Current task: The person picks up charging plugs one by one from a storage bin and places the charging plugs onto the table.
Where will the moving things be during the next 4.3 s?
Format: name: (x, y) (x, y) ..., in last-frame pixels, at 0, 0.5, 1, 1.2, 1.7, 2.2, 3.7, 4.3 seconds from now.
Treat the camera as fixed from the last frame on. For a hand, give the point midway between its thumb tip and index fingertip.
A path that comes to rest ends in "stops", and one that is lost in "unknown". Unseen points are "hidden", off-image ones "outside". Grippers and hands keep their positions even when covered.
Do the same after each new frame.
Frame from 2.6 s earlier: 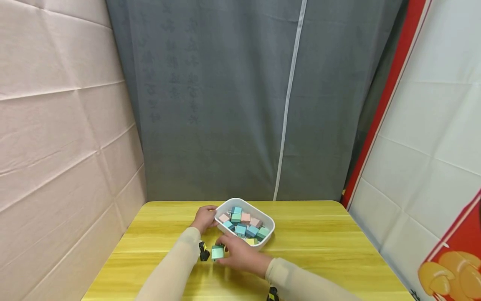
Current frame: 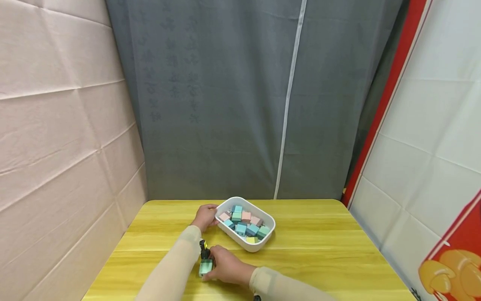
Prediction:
right hand: (203, 272) (204, 271) (217, 255) (221, 247) (235, 225) stops

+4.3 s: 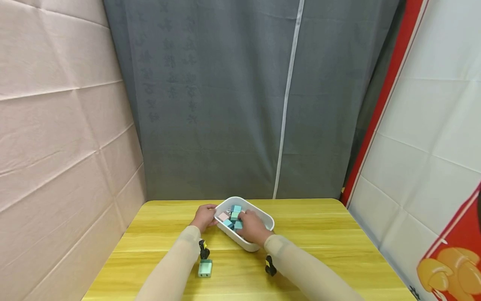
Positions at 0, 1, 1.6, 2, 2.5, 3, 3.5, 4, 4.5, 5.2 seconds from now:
light blue charging plug: (238, 225) (238, 221) (235, 224) (232, 228) (226, 236) (221, 246) (218, 250) (217, 259) (218, 264) (217, 266)
right hand: (236, 228) (235, 223) (231, 229) (227, 233) (221, 241) (215, 251) (213, 256) (212, 265) (212, 272) (212, 273)

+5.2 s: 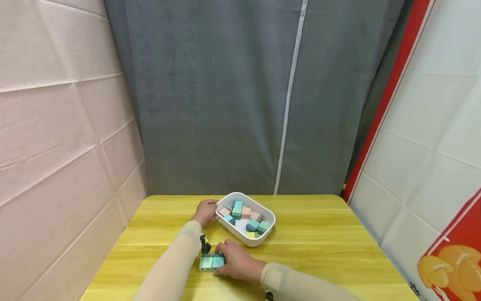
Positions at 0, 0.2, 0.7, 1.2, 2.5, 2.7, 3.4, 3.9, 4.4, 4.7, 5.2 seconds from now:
yellow charging plug: (251, 235) (251, 235) (251, 235) hidden hidden hidden (252, 234) (246, 224) (244, 224) (241, 226) (237, 231)
right hand: (213, 269) (213, 268) (216, 257) (240, 229) (250, 235) (250, 235) (249, 232) (244, 227) (241, 227) (238, 230) (233, 235)

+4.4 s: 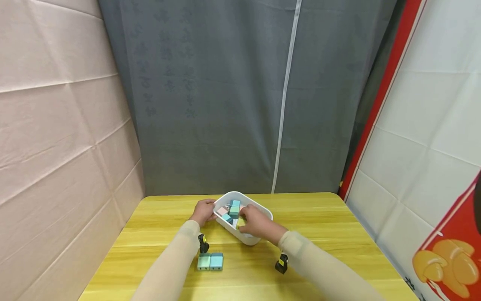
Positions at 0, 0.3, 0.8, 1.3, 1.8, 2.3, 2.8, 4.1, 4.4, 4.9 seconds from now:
yellow charging plug: (241, 222) (238, 225) (234, 230) (231, 238) (229, 248) (228, 256) (228, 260) stops
right hand: (238, 226) (235, 229) (230, 234) (226, 242) (224, 252) (224, 259) (224, 263) (222, 264) (224, 252) (239, 229)

